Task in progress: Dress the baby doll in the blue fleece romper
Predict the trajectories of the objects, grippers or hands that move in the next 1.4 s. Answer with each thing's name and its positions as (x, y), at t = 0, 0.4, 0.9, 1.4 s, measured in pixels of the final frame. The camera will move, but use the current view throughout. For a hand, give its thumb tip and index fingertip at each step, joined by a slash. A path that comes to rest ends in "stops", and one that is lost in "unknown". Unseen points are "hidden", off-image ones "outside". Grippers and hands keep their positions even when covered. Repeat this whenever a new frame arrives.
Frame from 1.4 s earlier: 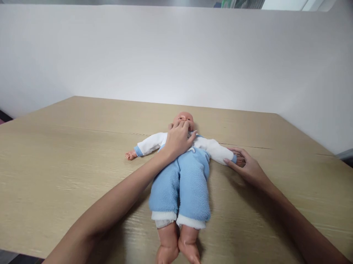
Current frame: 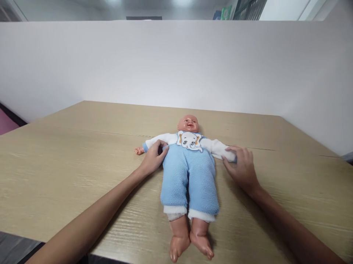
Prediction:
left hand: (168, 146)/(167, 148) (199, 141)/(198, 138) (217, 155)/(217, 144) (217, 140)/(214, 133)
right hand: (224, 157)/(226, 150) (226, 162)/(229, 152) (231, 158)/(236, 144) (215, 164)/(212, 154)

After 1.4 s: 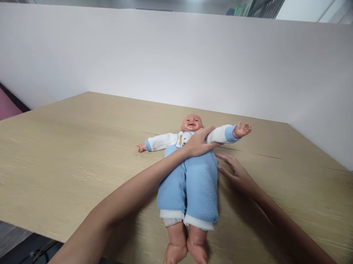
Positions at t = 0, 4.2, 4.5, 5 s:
baby doll in blue fleece romper: (189, 163) (175, 154) (184, 159) (190, 164)
left hand: (223, 144)/(221, 136) (181, 109)/(185, 109) (202, 117)/(200, 114) (214, 143)/(212, 136)
right hand: (219, 167)/(216, 157) (207, 166)/(208, 167) (219, 158)/(215, 159) (248, 151)/(230, 150)

